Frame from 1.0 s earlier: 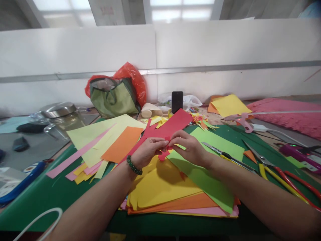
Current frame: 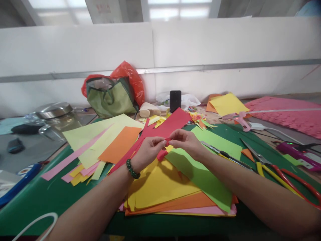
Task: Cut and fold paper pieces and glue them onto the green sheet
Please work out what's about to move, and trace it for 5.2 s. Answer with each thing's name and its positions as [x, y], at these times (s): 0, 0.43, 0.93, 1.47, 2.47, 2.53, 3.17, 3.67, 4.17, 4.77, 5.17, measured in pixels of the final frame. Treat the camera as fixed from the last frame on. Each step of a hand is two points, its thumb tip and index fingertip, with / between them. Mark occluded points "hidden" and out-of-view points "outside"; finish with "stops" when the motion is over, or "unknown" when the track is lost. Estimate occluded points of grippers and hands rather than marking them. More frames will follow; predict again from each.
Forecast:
small red paper strip, folded: [168, 141] [169, 140] [168, 140] [168, 141] [174, 164] [176, 165] [158, 138] [155, 133] [159, 147] [162, 153] [165, 158]
bunch of small red paper pieces: [162, 155] [162, 155] [162, 155] [162, 155] [162, 155] [162, 155] [162, 155] [162, 155] [154, 158] hidden hidden
light green paper sheet: [207, 165] [207, 165] [207, 165] [207, 165] [207, 165] [207, 165] [207, 165] [200, 159] [199, 158] [188, 163] [182, 166]
yellow utility knife: [223, 154] [223, 154] [223, 154] [223, 154] [223, 154] [223, 154] [223, 154] [223, 154] [223, 154] [208, 154] [198, 155]
left hand: [169, 142]/[171, 147] [172, 143]/[173, 146] [173, 143]/[169, 143] [169, 138]/[169, 141] [181, 166]/[171, 163] [182, 167]/[173, 165] [164, 141]/[163, 135] [160, 138]/[160, 131] [154, 158]/[157, 160] [141, 137]/[147, 132] [164, 154]/[172, 149]
right hand: [168, 143]/[170, 139] [169, 141]/[172, 137] [168, 142]/[172, 139] [169, 140]/[173, 137] [235, 125]/[253, 135] [238, 125]/[253, 132] [232, 209]/[205, 185] [208, 200]/[198, 166] [210, 187]/[200, 178] unknown

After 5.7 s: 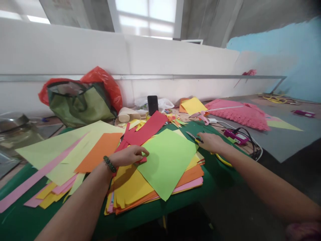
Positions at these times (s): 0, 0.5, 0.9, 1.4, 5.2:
small red paper strip, folded: [143, 160] [142, 150] [143, 152] hidden [160, 162]
pink hot glue gun: [202, 116] [202, 116] [202, 116] [202, 116] [182, 149]
left hand: [147, 159]/[150, 157] [144, 149]/[146, 148] [143, 150]/[147, 148] [136, 143]/[140, 140] [155, 166]/[156, 172]
right hand: [198, 142]/[196, 137] [180, 144]/[186, 140] [185, 143]/[186, 138] [190, 152]/[187, 143] [180, 156]/[197, 158]

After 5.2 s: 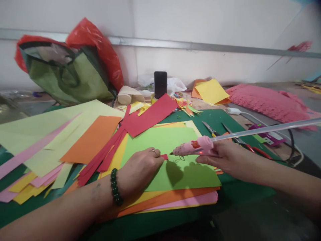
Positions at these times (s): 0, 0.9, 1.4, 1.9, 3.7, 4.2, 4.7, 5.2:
small red paper strip, folded: [164, 157] [164, 157] [164, 157] [164, 158] [160, 157] [158, 154] [154, 144] [155, 142]
pink hot glue gun: [196, 147] [188, 147] [188, 146] [187, 147] [206, 120] stops
left hand: [156, 163]/[157, 169] [156, 164]/[159, 168] [157, 163]/[158, 168] [159, 161]/[159, 167] [153, 158]/[155, 160] [152, 158]/[156, 156] [157, 150]/[155, 151] [159, 141]/[155, 146]
right hand: [193, 156]/[217, 163] [187, 155]/[205, 161] [187, 156]/[207, 162] [186, 156]/[192, 159] [198, 123]/[203, 129] [178, 165]/[181, 165] [168, 138]/[160, 126] [162, 141]/[154, 146]

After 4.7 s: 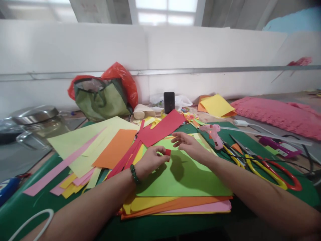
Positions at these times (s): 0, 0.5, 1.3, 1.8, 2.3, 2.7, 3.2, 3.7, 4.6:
small red paper strip, folded: [168, 153] [169, 149] [170, 147] [171, 147] [173, 149] [174, 149] [174, 152] [176, 145] [181, 152]
left hand: [171, 158]/[169, 159] [173, 149]/[169, 154] [173, 150]/[171, 156] [173, 151]/[174, 157] [175, 151]/[172, 159] [175, 152]/[173, 156] [175, 154]/[173, 158] [162, 143]/[161, 147] [147, 142]/[148, 145]
right hand: [180, 148]/[172, 137] [175, 150]/[168, 153] [170, 148]/[174, 149] [169, 149]/[174, 150] [172, 149]/[174, 142] [174, 149]/[173, 141] [173, 148]/[172, 141] [175, 145]/[176, 137] [174, 143]/[176, 142]

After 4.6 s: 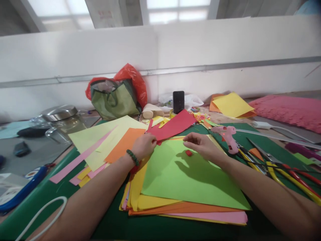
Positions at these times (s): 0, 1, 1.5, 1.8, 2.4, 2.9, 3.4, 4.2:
bunch of small red paper pieces: [159, 143] [158, 142] [170, 149] [177, 159] [177, 160] [175, 150] stops
left hand: [154, 141]/[156, 144] [157, 141]/[155, 145] [170, 146]/[168, 152] [179, 156]/[176, 160] [176, 156]/[176, 161] [171, 146]/[173, 144] [178, 147]/[173, 149] [180, 146]/[176, 149]
right hand: [182, 143]/[184, 143] [185, 138]/[187, 143] [182, 139]/[184, 143] [177, 149]/[180, 149] [177, 150]/[178, 143] [179, 146]/[178, 143] [182, 143]/[178, 138] [178, 148]/[180, 151]

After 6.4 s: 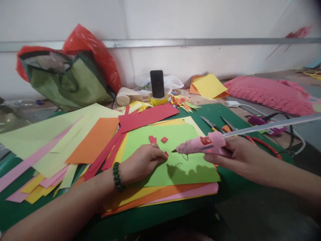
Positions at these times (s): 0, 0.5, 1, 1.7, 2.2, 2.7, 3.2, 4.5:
pink hot glue gun: [202, 145] [194, 144] [190, 144] [185, 145] [184, 147] [183, 146] [181, 145] hidden
left hand: [166, 159]/[168, 162] [162, 156]/[162, 155] [161, 153]/[164, 149] [159, 154]/[158, 159] stops
right hand: [201, 154]/[223, 158] [194, 154]/[215, 159] [191, 152]/[212, 157] [187, 152]/[197, 160] [185, 155]/[199, 161] [185, 154]/[199, 158] [185, 153]/[197, 159] unknown

